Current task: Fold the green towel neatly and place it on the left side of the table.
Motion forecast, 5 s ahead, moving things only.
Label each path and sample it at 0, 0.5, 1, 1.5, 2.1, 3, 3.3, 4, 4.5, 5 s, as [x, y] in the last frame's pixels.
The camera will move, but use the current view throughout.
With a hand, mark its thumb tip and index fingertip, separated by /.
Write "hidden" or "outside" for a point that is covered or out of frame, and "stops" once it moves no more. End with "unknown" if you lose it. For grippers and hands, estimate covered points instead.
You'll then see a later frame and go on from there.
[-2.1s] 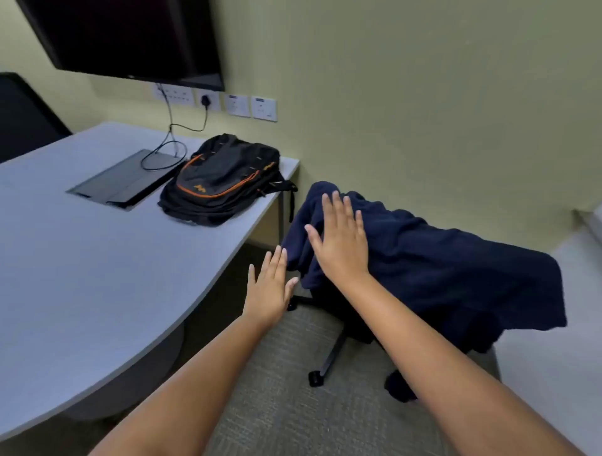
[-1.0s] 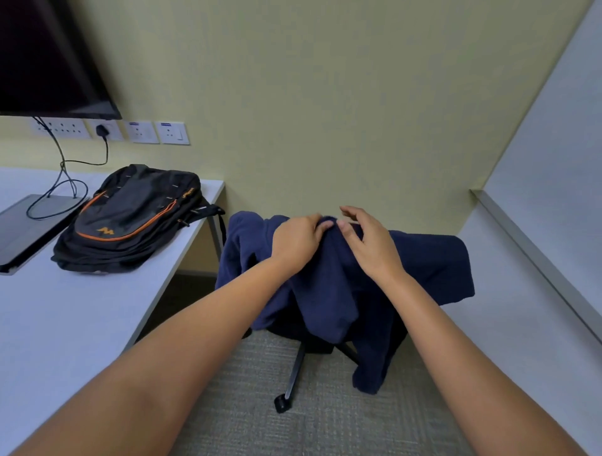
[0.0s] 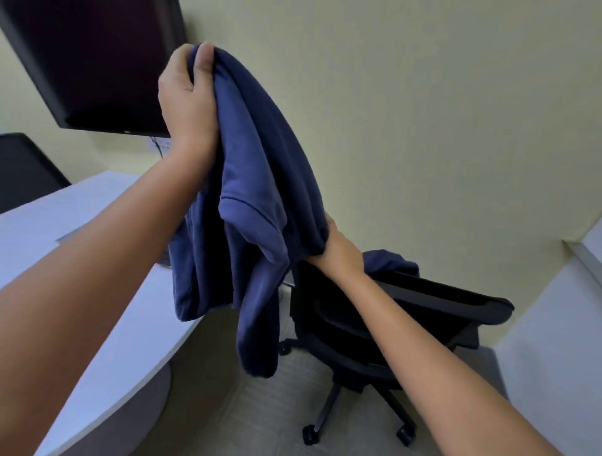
dark blue hoodie: [249, 202] [238, 225] [162, 230] [75, 314] [75, 324] outside [40, 329] [57, 334] [54, 322] [48, 320]
green towel: hidden [319, 199] [206, 181] [114, 331] stops
left hand: [194, 49]/[203, 69] [100, 118]/[118, 133] outside/[12, 184] outside [118, 369]/[119, 363] outside outside [63, 361]/[28, 345] [61, 345]/[24, 332] [59, 344]/[21, 333]
right hand: [304, 243]/[317, 222] [302, 180]/[300, 188] [184, 167]/[180, 173] [121, 230]/[138, 217] [142, 346]/[151, 331] [88, 213]/[106, 211] [90, 271]/[116, 259] [103, 312]/[111, 282] [96, 301]/[103, 273] [63, 267]/[76, 267]

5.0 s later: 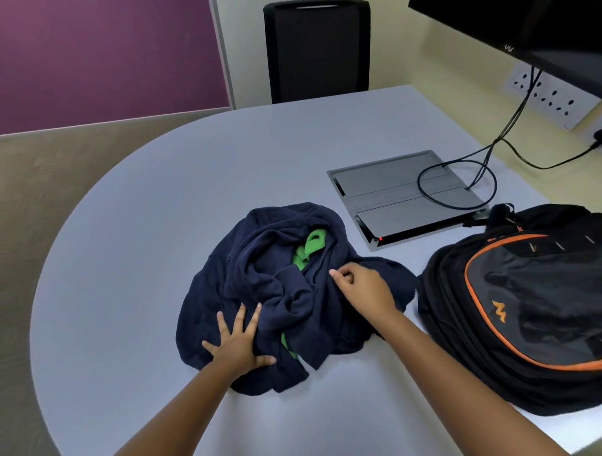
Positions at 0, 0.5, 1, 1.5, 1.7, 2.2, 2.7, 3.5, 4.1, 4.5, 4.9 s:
green towel: [309, 249] [308, 251] [336, 175] [326, 279] [323, 274] [331, 243] [392, 232] [329, 318] [320, 339] [322, 338] [335, 344]
left hand: [277, 360]/[258, 304] [257, 332]/[251, 297] [267, 290]/[253, 275] [342, 263]/[323, 228] [290, 244]/[297, 235] [234, 269]/[246, 264] [98, 120]/[108, 127] [272, 217]/[285, 232] [305, 246]/[311, 237] [307, 251]/[311, 233] [318, 261]/[310, 259]
right hand: [332, 271]/[342, 271] [309, 257]/[317, 234] [385, 77]/[390, 35] [289, 222]/[270, 217] [323, 212]/[332, 189] [479, 150]/[500, 130] outside [369, 217]/[383, 224] [318, 240]/[320, 251] [325, 247]/[315, 222] [331, 233]/[332, 229]

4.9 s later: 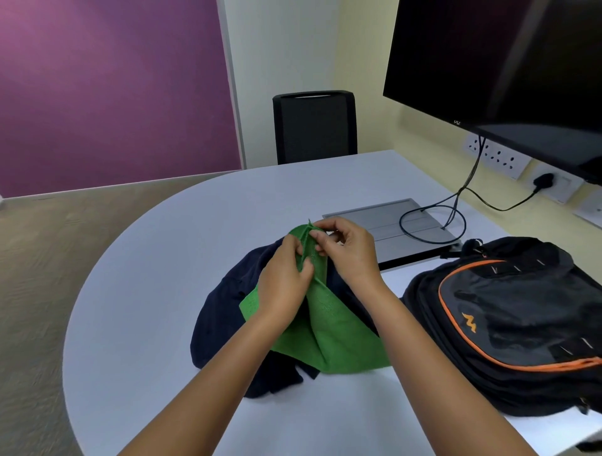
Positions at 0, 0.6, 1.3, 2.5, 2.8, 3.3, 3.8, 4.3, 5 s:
green towel: [318, 315] [325, 256] [321, 248] [304, 301] [305, 302] [309, 308] [307, 307] [292, 300] [277, 299]
left hand: [306, 258]/[300, 254] [257, 264]/[258, 258] [201, 237]/[211, 232] [250, 357]/[249, 358] [223, 348]/[226, 348] [216, 362]/[221, 366] [240, 362]/[237, 370] [313, 332]/[305, 303] [323, 295]/[317, 294]
right hand: [313, 233]/[312, 228] [423, 178]/[428, 174] [441, 205]/[441, 205] [376, 325]/[380, 327] [390, 316]/[393, 315] [398, 305]/[398, 302] [398, 315]/[401, 309] [347, 283]/[353, 272] [320, 296]/[317, 283]

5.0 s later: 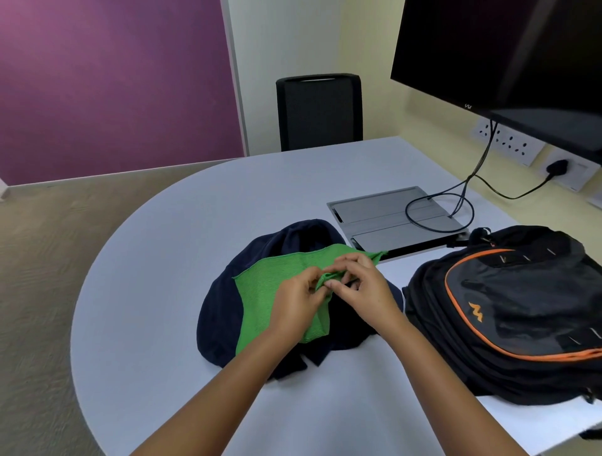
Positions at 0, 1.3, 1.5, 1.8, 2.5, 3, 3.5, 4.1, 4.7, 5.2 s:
green towel: [282, 287] [355, 291] [359, 294] [374, 279] [321, 288] [319, 315] [311, 317] [305, 300] [311, 301] [302, 344]
left hand: [329, 283]/[322, 282] [346, 304]/[340, 262] [354, 294]/[353, 282] [290, 325]/[273, 329] [260, 258]/[260, 261] [312, 261]/[316, 260] [311, 262]/[314, 258] [276, 251]/[280, 249] [257, 257]/[264, 261] [269, 346]/[273, 358]
right hand: [326, 285]/[322, 271] [367, 246]/[365, 234] [366, 236]/[367, 228] [455, 203]/[458, 197] [390, 248]/[395, 253] [316, 265]/[325, 269] [328, 257]/[318, 257] [347, 292]/[351, 288] [368, 253]/[346, 257] [337, 338]/[340, 340]

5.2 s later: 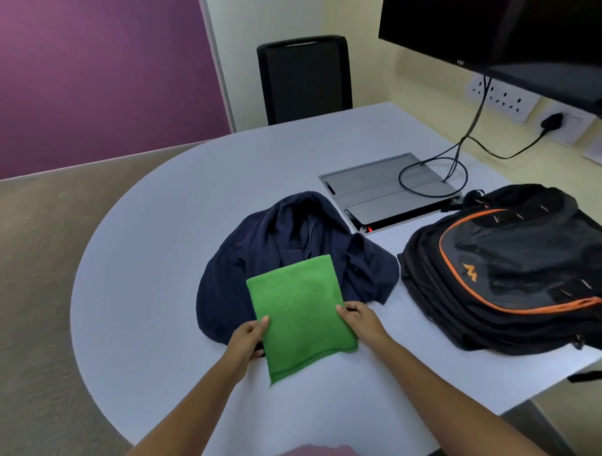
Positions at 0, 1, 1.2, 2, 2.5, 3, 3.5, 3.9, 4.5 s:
green towel: [301, 315] [289, 228] [294, 287] [303, 287] [299, 293] [313, 298] [294, 270] [247, 264] [121, 256]
left hand: [268, 320]/[273, 330] [252, 255]/[249, 251] [271, 299]/[265, 294] [266, 280]/[264, 287] [266, 295]/[257, 298] [299, 319]/[295, 308] [277, 283]/[278, 283] [231, 271]/[241, 278] [109, 262]/[103, 254]
right hand: [334, 308]/[338, 309] [342, 234]/[341, 242] [330, 276]/[337, 291] [347, 292]/[347, 298] [337, 292]/[341, 300] [319, 305]/[320, 287] [295, 277]/[297, 256] [251, 285]/[244, 251] [135, 264]/[137, 242]

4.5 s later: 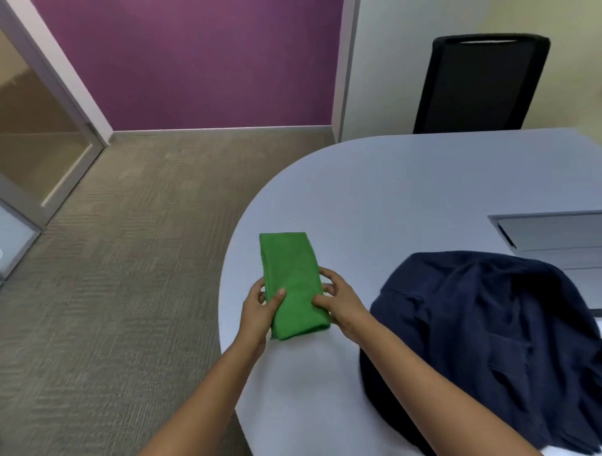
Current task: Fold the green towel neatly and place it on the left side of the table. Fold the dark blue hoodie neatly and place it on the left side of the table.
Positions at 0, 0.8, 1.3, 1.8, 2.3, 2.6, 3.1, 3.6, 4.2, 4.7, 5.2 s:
dark blue hoodie: [489, 343] [489, 343] [489, 343] [531, 377] [572, 368] [504, 366] [562, 364] [553, 377] [537, 387] [493, 370] [585, 360]
green towel: [293, 284] [251, 262] stops
left hand: [282, 289]/[270, 274] [257, 294]/[253, 272] [359, 347]/[343, 325] [543, 381]/[553, 373] [543, 171]/[486, 165] [494, 376]/[455, 331] [555, 384]/[556, 362] [361, 313]/[358, 307] [524, 371]/[502, 341] [489, 304]/[468, 265] [435, 255]/[440, 250]
right hand: [310, 300]/[310, 270] [311, 329]/[307, 305] [433, 347]/[456, 311] [558, 365]/[550, 367] [581, 402]/outside outside outside outside outside [596, 400]/outside outside

